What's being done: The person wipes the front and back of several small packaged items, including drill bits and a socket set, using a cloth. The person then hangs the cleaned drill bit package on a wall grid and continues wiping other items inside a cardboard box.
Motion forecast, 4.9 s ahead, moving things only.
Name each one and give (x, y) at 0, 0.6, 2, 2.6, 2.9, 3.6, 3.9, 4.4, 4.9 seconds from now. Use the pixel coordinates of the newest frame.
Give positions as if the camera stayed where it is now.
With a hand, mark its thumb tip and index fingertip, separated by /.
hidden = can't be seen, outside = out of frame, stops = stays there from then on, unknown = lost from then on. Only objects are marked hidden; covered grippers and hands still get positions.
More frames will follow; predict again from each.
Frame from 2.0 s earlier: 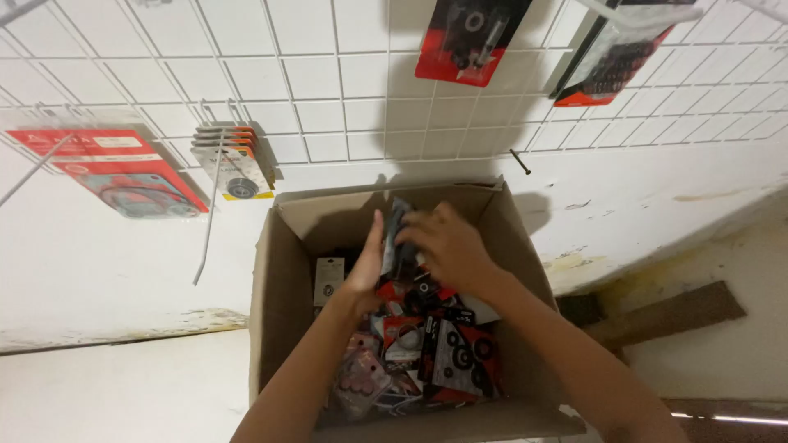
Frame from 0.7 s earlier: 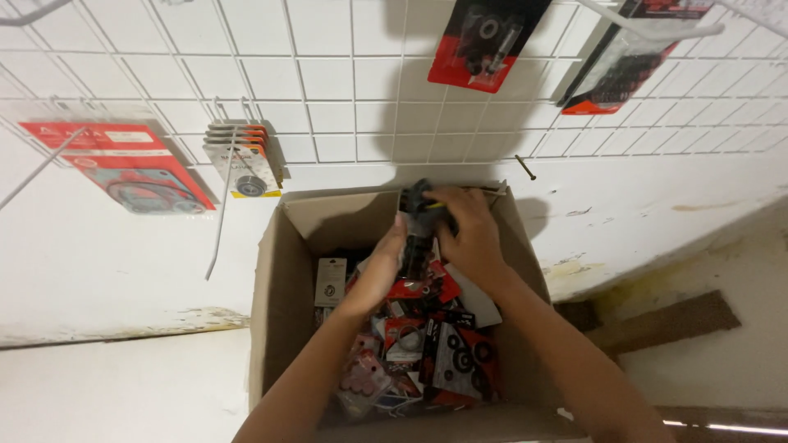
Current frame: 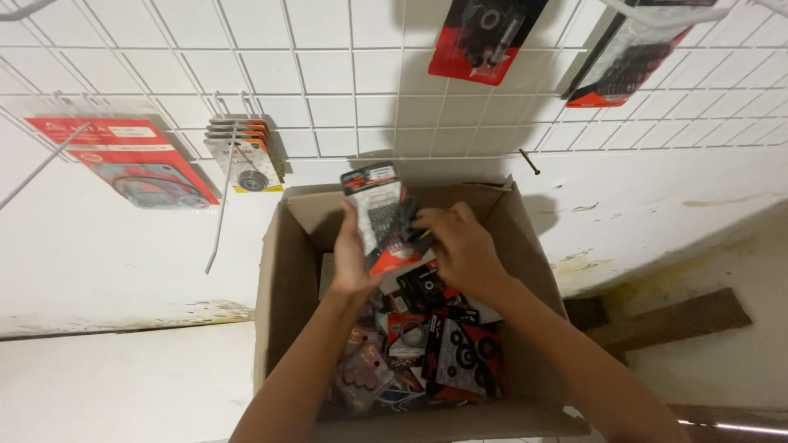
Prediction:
red and white blister pack of metal parts: (383, 221) (366, 230) (370, 231) (362, 223) (370, 226) (400, 224) (407, 230) (403, 222) (414, 235)
dark gray and yellow cloth: (412, 225) (410, 269) (405, 263) (405, 256) (391, 272) (437, 231) (437, 228) (438, 234) (443, 229)
left hand: (337, 199)/(385, 195) (330, 212)/(362, 199) (340, 204)/(372, 200) (323, 202)/(366, 192) (333, 198)/(377, 193) (367, 196)/(412, 199) (377, 198)/(411, 206) (372, 192)/(411, 203) (384, 200)/(417, 210)
right hand: (438, 239)/(414, 221) (427, 263)/(402, 253) (403, 266)/(406, 242) (409, 262)/(404, 236) (400, 276)/(391, 257) (442, 238)/(436, 211) (441, 232)/(437, 206) (440, 241)/(438, 215) (442, 236)/(446, 215)

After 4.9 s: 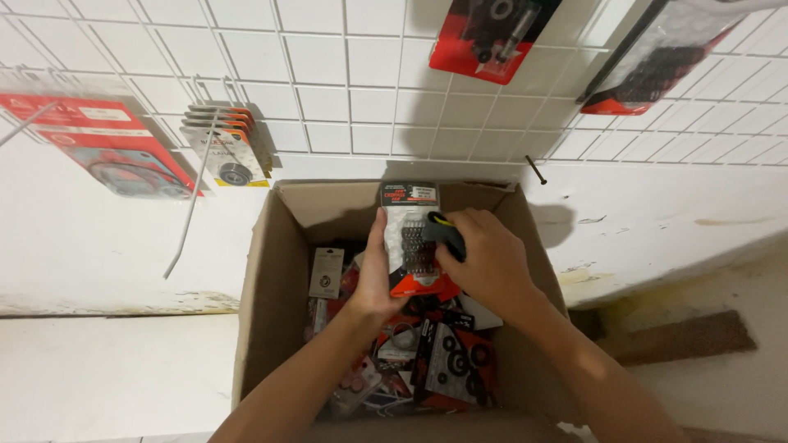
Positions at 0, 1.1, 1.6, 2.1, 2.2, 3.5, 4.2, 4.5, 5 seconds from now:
red and white blister pack of metal parts: (412, 240) (411, 252) (410, 252) (401, 227) (412, 248) (382, 220) (415, 248) (408, 255) (414, 244)
dark gray and yellow cloth: (443, 235) (418, 225) (414, 219) (401, 249) (415, 221) (430, 247) (424, 225) (413, 235) (411, 246)
left hand: (382, 201)/(417, 212) (412, 199)/(406, 205) (397, 225)/(424, 222) (380, 204)/(407, 224) (395, 212)/(421, 223) (368, 197)/(401, 191) (414, 214)/(412, 219) (393, 184)/(403, 206) (397, 205)/(411, 221)
right hand: (442, 243)/(447, 220) (443, 238)/(414, 215) (447, 231)/(414, 207) (424, 254)/(394, 259) (433, 235)/(406, 233) (449, 264)/(413, 260) (447, 242)/(424, 221) (429, 242)/(407, 223) (430, 254)/(409, 256)

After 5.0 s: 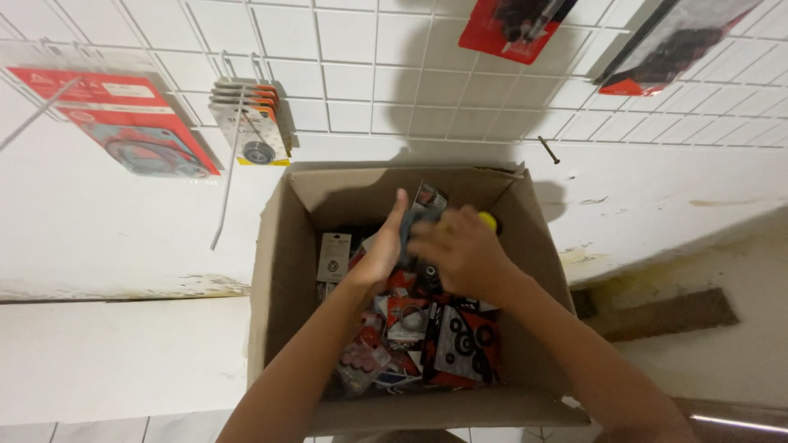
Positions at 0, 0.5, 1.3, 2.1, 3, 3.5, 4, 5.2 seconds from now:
red and white blister pack of metal parts: (419, 231) (402, 225) (409, 230) (416, 239) (419, 230) (422, 232) (426, 236) (419, 233)
dark gray and yellow cloth: (419, 233) (402, 245) (401, 258) (421, 211) (419, 219) (437, 193) (432, 201) (418, 216)
left hand: (402, 193)/(414, 209) (377, 178)/(417, 208) (382, 193)/(419, 199) (404, 189)/(434, 200) (409, 186)/(402, 187) (410, 191)/(404, 191) (414, 185)/(405, 190) (406, 181)/(406, 186)
right hand: (437, 240)/(416, 243) (422, 259)/(394, 261) (417, 273)/(396, 267) (453, 228)/(417, 203) (449, 234)/(413, 214) (468, 212)/(437, 184) (459, 217)/(433, 190) (445, 231)/(412, 207)

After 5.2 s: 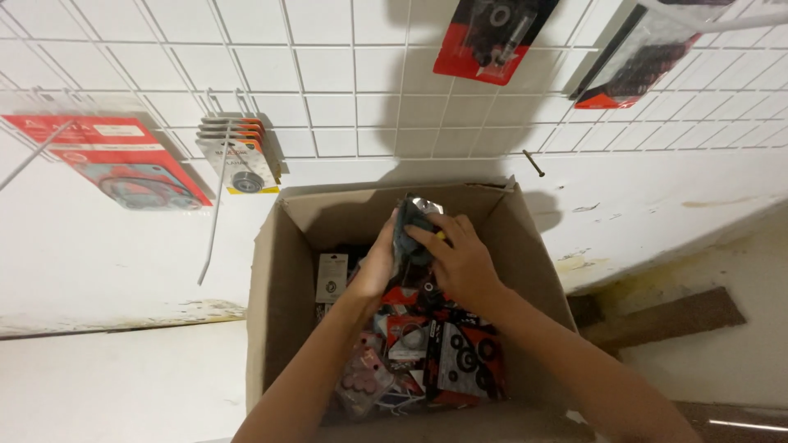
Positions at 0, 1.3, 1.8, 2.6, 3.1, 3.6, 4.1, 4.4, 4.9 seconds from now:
red and white blister pack of metal parts: (415, 251) (404, 248) (407, 252) (405, 254) (407, 239) (410, 214) (413, 248) (406, 239) (413, 250)
dark gray and yellow cloth: (414, 234) (427, 214) (414, 227) (410, 223) (450, 259) (434, 229) (436, 211) (412, 235) (432, 206)
left hand: (399, 201)/(401, 205) (379, 208)/(375, 211) (396, 211)/(392, 210) (390, 211)/(390, 216) (392, 212)/(399, 224) (412, 224)/(397, 202) (417, 228)/(421, 200) (390, 223)/(401, 207) (404, 232)/(429, 224)
right hand: (440, 247)/(407, 225) (457, 229)/(425, 205) (438, 245)/(408, 222) (438, 238)/(408, 207) (419, 227)/(417, 209) (427, 220)/(433, 198) (456, 232)/(434, 198) (422, 255)/(419, 234) (448, 236)/(437, 203)

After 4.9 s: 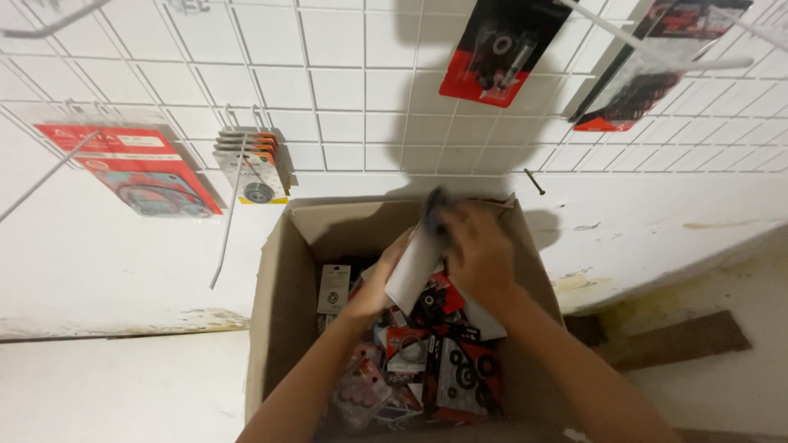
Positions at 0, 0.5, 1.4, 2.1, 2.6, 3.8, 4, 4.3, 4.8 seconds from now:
red and white blister pack of metal parts: (417, 258) (413, 241) (394, 234) (407, 249) (414, 250) (413, 261) (413, 245) (411, 247) (396, 234)
dark gray and yellow cloth: (437, 217) (398, 267) (383, 300) (438, 209) (413, 243) (433, 226) (388, 294) (402, 267) (388, 300)
left hand: (409, 241)/(434, 233) (419, 253)/(417, 216) (411, 239)/(410, 207) (422, 241)/(423, 213) (428, 245)/(429, 217) (422, 279)/(420, 244) (417, 296)/(400, 236) (421, 293)/(405, 234) (411, 281)/(398, 226)
right hand: (452, 246)/(442, 213) (416, 270)/(398, 262) (410, 303)/(372, 302) (453, 237)/(442, 206) (425, 260)/(412, 236) (434, 251)/(438, 215) (401, 298)/(386, 291) (414, 278)/(400, 265) (410, 311)/(384, 300)

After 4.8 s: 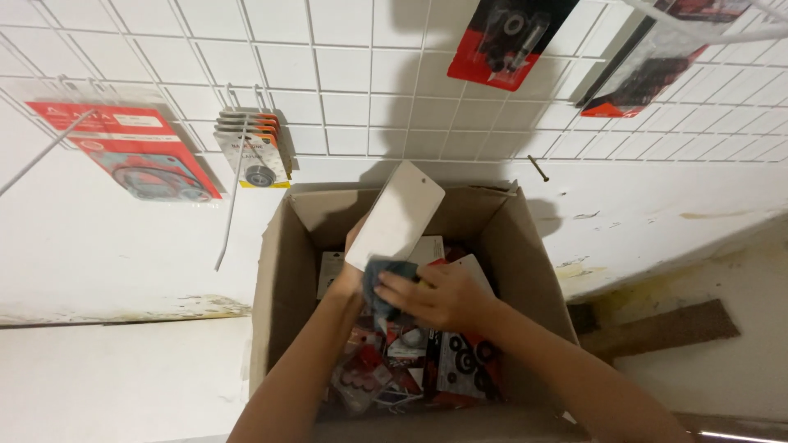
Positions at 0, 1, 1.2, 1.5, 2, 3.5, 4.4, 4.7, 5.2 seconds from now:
red and white blister pack of metal parts: (395, 221) (413, 242) (417, 233) (416, 243) (413, 239) (420, 232) (399, 220) (398, 202) (403, 210)
dark gray and yellow cloth: (388, 287) (439, 205) (388, 273) (442, 199) (423, 227) (390, 262) (417, 243) (453, 219) (401, 255)
left hand: (410, 268)/(397, 214) (415, 268)/(408, 223) (414, 261)/(409, 218) (415, 260)/(411, 220) (411, 254)/(411, 218) (403, 242)/(411, 223) (385, 265)/(386, 185) (389, 205)/(392, 196) (375, 192)/(419, 199)
right hand: (410, 298)/(384, 287) (450, 226)/(444, 193) (411, 283)/(380, 270) (450, 220)/(445, 184) (421, 248)/(423, 217) (412, 270)/(391, 256) (381, 276)/(412, 214) (434, 221)/(443, 202) (410, 282)/(394, 241)

